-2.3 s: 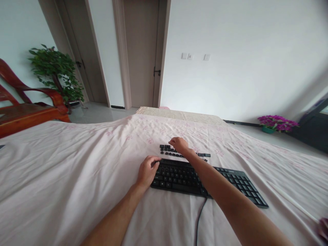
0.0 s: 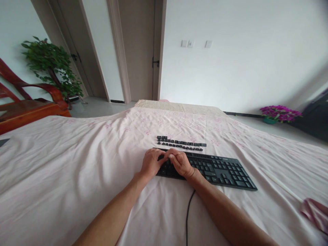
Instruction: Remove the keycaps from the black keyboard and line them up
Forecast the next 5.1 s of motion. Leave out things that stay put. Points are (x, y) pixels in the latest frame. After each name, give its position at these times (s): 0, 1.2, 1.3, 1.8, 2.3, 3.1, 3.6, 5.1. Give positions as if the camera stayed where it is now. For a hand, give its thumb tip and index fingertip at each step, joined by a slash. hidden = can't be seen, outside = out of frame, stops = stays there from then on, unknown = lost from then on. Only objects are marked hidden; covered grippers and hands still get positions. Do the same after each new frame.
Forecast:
wire keycap puller: (173, 156) (172, 142) (177, 137) hidden hidden (177, 149) (174, 151) (174, 152)
black keycap: hidden (167, 143) (171, 138) stops
left hand: (167, 158)/(167, 157) (167, 154)/(167, 138) (163, 151)/(166, 141) (158, 150)/(161, 147) (158, 150)/(162, 148) (158, 150)/(162, 149) (158, 150)/(162, 149) (162, 152)/(164, 152)
right hand: (170, 154)/(166, 159) (170, 145)/(170, 144) (173, 138)/(173, 139) (173, 136)/(173, 136) (171, 137)/(171, 137) (175, 141)/(172, 147) (169, 151)/(170, 156) (170, 152)/(169, 155)

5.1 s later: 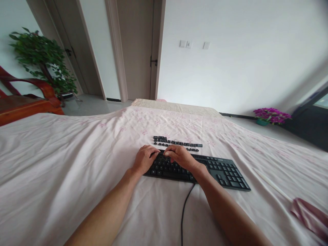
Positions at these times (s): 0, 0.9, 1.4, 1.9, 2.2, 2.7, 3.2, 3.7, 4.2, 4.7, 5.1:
wire keycap puller: (170, 153) (169, 154) (171, 156) (173, 156) (173, 156) (171, 153) (177, 140) (178, 142) (180, 144) (181, 147) (175, 153)
black keycap: hidden hidden hidden hidden hidden (164, 152) (172, 140) (169, 137) stops
left hand: (158, 153)/(160, 153) (156, 153)/(160, 153) (156, 153)/(160, 153) (167, 162)/(167, 155) (165, 159)/(167, 156) (163, 156)/(161, 151) stops
right hand: (166, 153)/(165, 156) (165, 156)/(165, 158) (168, 154)/(167, 160) (173, 151)/(169, 156) (172, 153)/(167, 157) (168, 152)/(168, 154) (171, 140)/(172, 141) (171, 137)/(171, 137) (172, 135)/(173, 136) (174, 148)/(173, 153) (169, 155)/(170, 157)

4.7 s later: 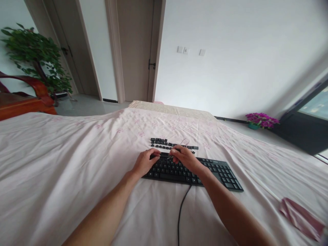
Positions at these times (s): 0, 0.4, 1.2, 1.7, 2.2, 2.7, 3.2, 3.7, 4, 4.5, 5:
wire keycap puller: (178, 149) (172, 155) (173, 158) (175, 158) (177, 162) (168, 159) hidden hidden hidden (184, 145) (179, 156)
black keycap: hidden hidden hidden hidden hidden (164, 158) (171, 140) stops
left hand: (158, 157)/(161, 153) (158, 157)/(161, 153) (159, 157)/(161, 153) (165, 166)/(166, 156) (167, 164)/(169, 161) (166, 161)/(164, 150) (163, 160)/(166, 153) (163, 160)/(166, 154) (163, 160)/(166, 154) (163, 161)/(167, 157) (164, 162)/(167, 158)
right hand: (172, 150)/(170, 155) (166, 157)/(167, 159) (169, 158)/(169, 162) (173, 157)/(172, 161) (173, 161)/(170, 163) (169, 158)/(166, 158) (173, 139)/(173, 140) (171, 139)/(170, 139) (171, 137)/(172, 139) (178, 146)/(177, 150) (174, 157)/(174, 159)

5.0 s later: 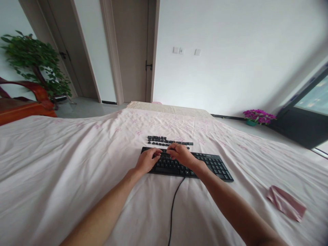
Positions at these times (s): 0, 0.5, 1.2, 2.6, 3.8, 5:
left hand: (159, 156)/(162, 152) (164, 160)/(166, 156) (168, 157)/(167, 155) (163, 154)/(166, 151) (164, 154)/(167, 152) (170, 160)/(169, 156)
right hand: (168, 151)/(168, 153) (167, 152)/(166, 155) (172, 153)/(168, 155) (171, 136)/(170, 137) (172, 151)/(172, 152) (171, 151)/(170, 156)

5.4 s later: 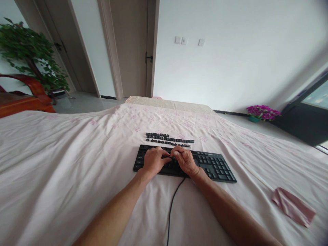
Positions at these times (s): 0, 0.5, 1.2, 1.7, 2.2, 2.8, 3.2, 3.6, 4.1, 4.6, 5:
wire keycap puller: (176, 154) (183, 154) (181, 137) (180, 132) (180, 128) (180, 148) (178, 152) (182, 155) (186, 153) (175, 153) (186, 137)
black keycap: hidden (171, 152) (173, 138) (172, 136) stops
black keycap: hidden hidden hidden hidden hidden hidden hidden hidden (176, 153) (171, 151) (178, 139)
left hand: (171, 159)/(169, 156) (169, 155)/(168, 153) (165, 154)/(167, 151) (165, 153)/(167, 151) (165, 154)/(167, 152) (165, 154)/(167, 153) (166, 155)/(168, 153) (177, 159)/(174, 158) (174, 156)/(173, 156) (172, 153)/(172, 153) (171, 152)/(172, 148)
right hand: (174, 151)/(171, 156) (178, 151)/(173, 149) (174, 137)/(174, 138) (173, 134)/(173, 134) (176, 126)/(173, 132) (176, 147)/(173, 152) (176, 150)/(174, 157) (178, 153)/(176, 159) (185, 151)/(178, 152) (174, 153)/(173, 153) (180, 137)/(179, 137)

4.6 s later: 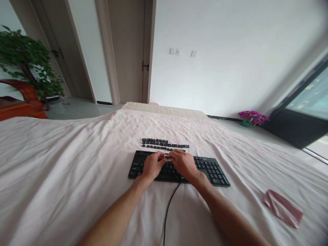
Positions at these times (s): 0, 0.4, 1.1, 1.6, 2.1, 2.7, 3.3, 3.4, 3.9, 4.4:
wire keycap puller: (170, 158) (180, 142) hidden hidden hidden hidden (198, 150) (190, 152) (180, 156) (178, 158)
black keycap: (166, 156) (173, 144) (170, 142) stops
left hand: (167, 158)/(167, 158) (166, 158)/(167, 153) (166, 157)/(169, 157) (146, 141)/(150, 142) (144, 157)/(144, 148) (143, 156)/(144, 150) stops
right hand: (169, 158)/(168, 158) (175, 143)/(174, 142) (172, 141)/(171, 140) (194, 141)/(195, 144) (216, 162)/(216, 165) (217, 163)/(216, 165) (196, 145)/(192, 149) (185, 149)/(183, 152) (178, 154)/(176, 156) (173, 158)/(173, 161)

